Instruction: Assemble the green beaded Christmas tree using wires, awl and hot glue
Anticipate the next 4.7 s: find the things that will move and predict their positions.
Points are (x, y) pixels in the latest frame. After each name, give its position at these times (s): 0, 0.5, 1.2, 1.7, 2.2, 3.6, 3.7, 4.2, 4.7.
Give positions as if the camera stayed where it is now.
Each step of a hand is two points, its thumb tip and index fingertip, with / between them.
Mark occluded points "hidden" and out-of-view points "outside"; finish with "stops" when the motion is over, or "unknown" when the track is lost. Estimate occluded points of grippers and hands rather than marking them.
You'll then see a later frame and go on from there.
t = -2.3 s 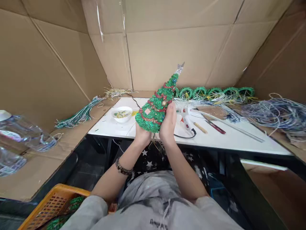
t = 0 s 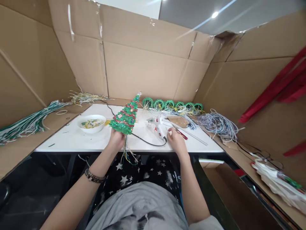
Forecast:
wooden-handled awl: (170, 132) (208, 162) (150, 126) (147, 127) (147, 128) (153, 124) (153, 127) (152, 139) (151, 147)
left hand: (128, 121)/(123, 120) (130, 124)/(123, 122) (125, 120)/(123, 119) (125, 119)/(124, 118) (117, 121)/(125, 119) (120, 133)/(119, 116) (119, 133)/(119, 117) (121, 132)/(120, 119) (119, 130)/(114, 114)
right hand: (169, 134)/(167, 132) (212, 148)/(203, 156) (147, 112)/(137, 124) (143, 115)/(135, 127) (142, 115)/(135, 127) (143, 110)/(139, 128) (142, 114)/(138, 130) (144, 122)/(137, 135) (143, 130)/(135, 140)

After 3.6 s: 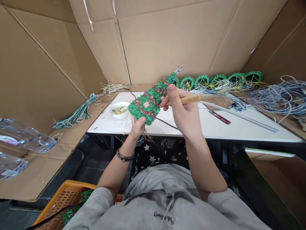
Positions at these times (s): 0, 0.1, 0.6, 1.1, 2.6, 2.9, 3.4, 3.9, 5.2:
green beaded Christmas tree: (152, 100) (151, 100) (151, 98) (150, 96) (150, 89) (153, 88) (150, 90) (158, 90) (168, 82)
wooden-handled awl: (184, 100) (184, 105) (183, 120) (182, 129) (186, 132) (182, 130) (197, 118) (177, 95) (193, 93)
left hand: (144, 116)/(141, 99) (143, 116)/(141, 100) (144, 115)/(142, 103) (143, 113)/(136, 97) (134, 109)/(135, 92) (137, 112)/(135, 95) (132, 99)/(140, 93) (139, 95)/(152, 103) unknown
right hand: (169, 85)/(163, 110) (168, 90)/(162, 112) (171, 101)/(162, 117) (169, 110)/(160, 122) (193, 127)/(160, 123) (177, 120)/(156, 122) (197, 95)/(184, 98) (164, 85)/(174, 94) (184, 71)/(178, 85)

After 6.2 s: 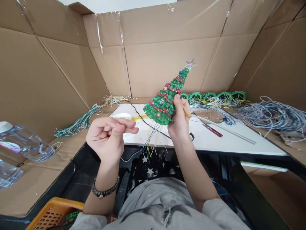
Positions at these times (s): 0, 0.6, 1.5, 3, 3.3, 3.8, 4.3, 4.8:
green beaded Christmas tree: (166, 100) (169, 101) (171, 103) (186, 105) (191, 104) (181, 103) (180, 103) (168, 104)
wooden-handled awl: (185, 110) (190, 112) (187, 121) (192, 141) (198, 136) (193, 122) (191, 122) (181, 119)
left hand: (123, 126)/(119, 126) (95, 125)/(110, 132) (139, 119)/(140, 120) (148, 125)/(147, 128) (151, 124)/(146, 126) (154, 119)/(153, 126) (145, 120)/(143, 115) (146, 115)/(148, 115)
right hand: (178, 94)/(180, 108) (183, 95)/(182, 108) (178, 104)/(183, 116) (178, 120)/(191, 131) (193, 114)/(196, 127) (190, 105)/(191, 118) (186, 106)/(189, 117) (177, 104)/(179, 115)

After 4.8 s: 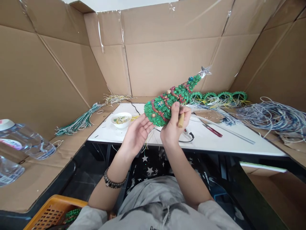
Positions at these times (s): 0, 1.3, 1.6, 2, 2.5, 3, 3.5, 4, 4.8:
green beaded Christmas tree: (169, 103) (145, 101) (130, 94) (116, 93) (121, 96) (122, 95) (122, 96) (129, 99) (145, 106)
wooden-handled awl: (182, 118) (200, 140) (196, 136) (200, 138) stops
yellow and white wire: hidden hidden hidden hidden hidden (159, 109) (159, 98) (157, 96) (155, 123)
left hand: (146, 115)/(149, 114) (129, 109)/(137, 104) (115, 105)/(122, 97) (105, 104)/(109, 95) (109, 105)/(114, 97) (109, 106)/(115, 97) (108, 107)/(114, 97) (117, 108)/(121, 100) (134, 111)/(138, 104)
right hand: (178, 104)/(180, 114) (193, 134)/(194, 135) (191, 133)/(193, 131) (163, 128)/(165, 131) (150, 119)/(152, 115) (154, 110)/(157, 108) (161, 82)/(157, 82) (196, 68)/(195, 70) (207, 139)/(199, 132)

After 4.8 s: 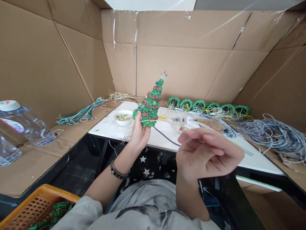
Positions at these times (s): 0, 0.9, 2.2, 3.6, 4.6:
green beaded Christmas tree: (151, 106) (155, 107) (157, 109) (156, 110) (161, 110)
yellow and white wire: (165, 123) (174, 114) (169, 146) (167, 144) (196, 161)
left hand: (140, 109)/(144, 103) (143, 110)/(148, 104) (149, 112)/(152, 106) (153, 114)/(154, 109) (153, 111)/(155, 109)
right hand: (218, 145)/(213, 136) (189, 123)/(178, 121) (166, 122)/(162, 116) (163, 121)/(167, 112) (172, 127)/(162, 121)

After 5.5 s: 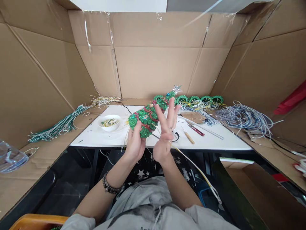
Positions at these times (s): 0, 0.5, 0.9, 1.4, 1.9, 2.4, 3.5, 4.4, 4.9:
green beaded Christmas tree: (150, 116) (147, 115) (149, 115) (148, 115) (151, 117) (152, 114) (162, 116) (169, 113) (152, 118)
yellow and white wire: (191, 162) (163, 160) (164, 161) (165, 165) (173, 161) (146, 151) (142, 138) hidden hidden
left hand: (141, 117)/(144, 114) (138, 117)/(140, 116) (141, 119)/(142, 117) (139, 120)/(142, 117) (142, 120)/(144, 121) (135, 117)/(145, 115) (146, 130)/(147, 133) (138, 119)/(143, 120) (140, 121)/(143, 119)
right hand: (164, 133)/(156, 105) (153, 127)/(154, 124) (154, 127)/(157, 128) (150, 133)/(156, 132) (153, 131)/(155, 135) (145, 130)/(165, 110) (158, 124)/(179, 113) (165, 126)/(188, 111) (148, 131)/(172, 111)

